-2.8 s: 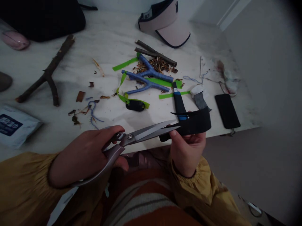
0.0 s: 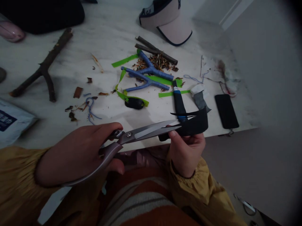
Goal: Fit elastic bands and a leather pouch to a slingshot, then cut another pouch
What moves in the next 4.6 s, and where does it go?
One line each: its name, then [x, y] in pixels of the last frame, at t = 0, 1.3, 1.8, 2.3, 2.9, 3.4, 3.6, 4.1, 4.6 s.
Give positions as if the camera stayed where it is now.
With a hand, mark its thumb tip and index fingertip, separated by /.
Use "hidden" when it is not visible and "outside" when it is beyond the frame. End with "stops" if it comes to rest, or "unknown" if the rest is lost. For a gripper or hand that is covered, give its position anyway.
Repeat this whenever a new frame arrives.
silver scissors: [126, 136] [107, 117] [113, 122] [114, 123] [91, 122] [119, 145] [122, 145] [123, 147] [127, 144]
black leather strip: [186, 126] [180, 123] [175, 121] [176, 123] [176, 118] [175, 121] [174, 121] [174, 122] [172, 123]
left hand: [124, 161]/[122, 133] [111, 135]/[108, 120] [114, 138]/[110, 119] [114, 137]/[111, 121] [94, 137]/[92, 124] [118, 171]/[120, 143] [124, 171]/[123, 142] [125, 175]/[125, 149] [129, 171]/[128, 146]
right hand: [168, 132]/[177, 130] [166, 128]/[174, 126] [159, 127]/[170, 127] [169, 126]/[172, 120] [170, 124]/[171, 121] [168, 125]/[168, 124] [167, 125]/[168, 127] [169, 126]/[169, 128] [166, 128]/[166, 127]

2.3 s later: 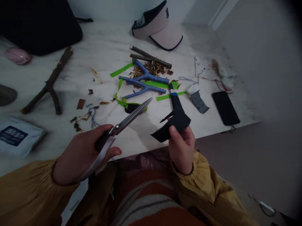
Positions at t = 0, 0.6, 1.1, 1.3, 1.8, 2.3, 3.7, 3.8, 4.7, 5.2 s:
silver scissors: [115, 130] [94, 131] [121, 151] [124, 150] [125, 153] [129, 149] [133, 142] stops
black leather strip: [173, 125] [173, 120] [171, 123] [170, 123] [171, 125] [168, 125] [163, 128] [163, 127] [162, 128] [160, 128]
left hand: [116, 143]/[112, 129] [97, 146]/[94, 133] [122, 176]/[122, 149] [127, 176]/[125, 147] [128, 180]/[127, 154] [133, 176]/[130, 151] [141, 161]/[133, 142] [140, 159]/[132, 140] [139, 157]/[132, 140] [141, 159]/[135, 143]
right hand: [166, 129]/[169, 122] [167, 126]/[168, 124] [165, 128]/[166, 127] [164, 128]/[165, 129] [166, 128]/[166, 130] [163, 130]/[163, 130] [158, 133]/[158, 135] [157, 132]/[159, 134] [159, 129]/[157, 132] [159, 129]/[156, 130]

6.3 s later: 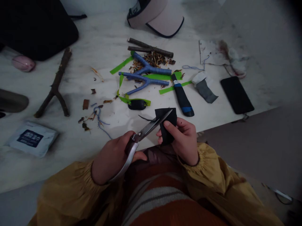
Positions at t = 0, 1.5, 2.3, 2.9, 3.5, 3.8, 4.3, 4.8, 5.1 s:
silver scissors: [138, 137] [130, 139] [143, 136] [147, 139] [144, 138] [144, 140] [136, 146] [105, 108] outside
black leather strip: [167, 121] [165, 125] [176, 114] [178, 112] [179, 112] [178, 111] [193, 98] [174, 93] [141, 60]
left hand: [146, 153]/[136, 141] [134, 156]/[127, 143] [150, 154]/[144, 140] [154, 157]/[146, 139] [151, 154]/[143, 138] [142, 159]/[146, 145] [124, 164]/[141, 151] [104, 130]/[119, 118] [128, 57]/[114, 32]
right hand: [164, 121]/[164, 127] [162, 130]/[162, 129] [168, 129]/[166, 122] [173, 115]/[173, 118] [175, 115]/[173, 122] [181, 114]/[174, 123] [199, 99]/[189, 107] [176, 96]/[172, 98] [141, 78]/[131, 66]

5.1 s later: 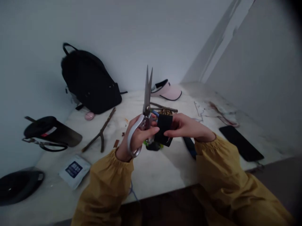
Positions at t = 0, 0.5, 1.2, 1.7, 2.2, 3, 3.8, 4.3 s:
silver scissors: [147, 111] [116, 101] [119, 100] [115, 97] [116, 98] [118, 98] [118, 99] [121, 100]
black leather strip: [164, 129] [142, 106] [147, 107] [149, 107] [152, 107] [153, 107] [155, 107] [157, 108]
left hand: [160, 129]/[154, 118] [138, 106]/[130, 102] [141, 107]/[131, 106] [137, 107]/[129, 101] [137, 108]/[131, 101] [139, 109]/[133, 102] [141, 112]/[134, 102] [143, 112]/[135, 102]
right hand: [164, 137]/[160, 130] [151, 114]/[152, 109] [160, 106]/[163, 104] [162, 106]/[165, 104] [164, 105]/[167, 103] [167, 103]/[170, 100] [169, 102]/[172, 99] [172, 101]/[174, 100]

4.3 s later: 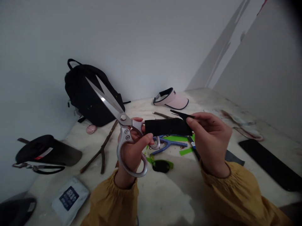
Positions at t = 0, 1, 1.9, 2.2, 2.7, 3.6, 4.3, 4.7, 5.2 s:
right hand: [187, 118]/[191, 117] [185, 116]/[188, 117] [183, 117]/[187, 117] stops

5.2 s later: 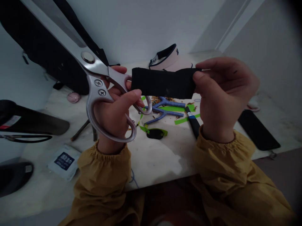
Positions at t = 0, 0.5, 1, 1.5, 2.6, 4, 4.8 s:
silver scissors: [90, 60] [89, 60] [88, 61] [87, 61] [107, 64] [75, 59] [145, 80]
black leather strip: [164, 83] [162, 84] [160, 85] [161, 86] [153, 93] [148, 89] [165, 113]
left hand: [141, 91]/[129, 73] [141, 90]/[129, 73] [139, 91]/[126, 73] [139, 89]/[125, 73] [148, 95]/[137, 77] [127, 85]/[112, 69] [164, 104]/[155, 90]
right hand: [197, 74]/[200, 66] [192, 76]/[199, 70] [188, 78]/[195, 76] [188, 78]/[195, 77] [168, 98]/[168, 90] [166, 107]/[168, 91] [164, 98]/[164, 89]

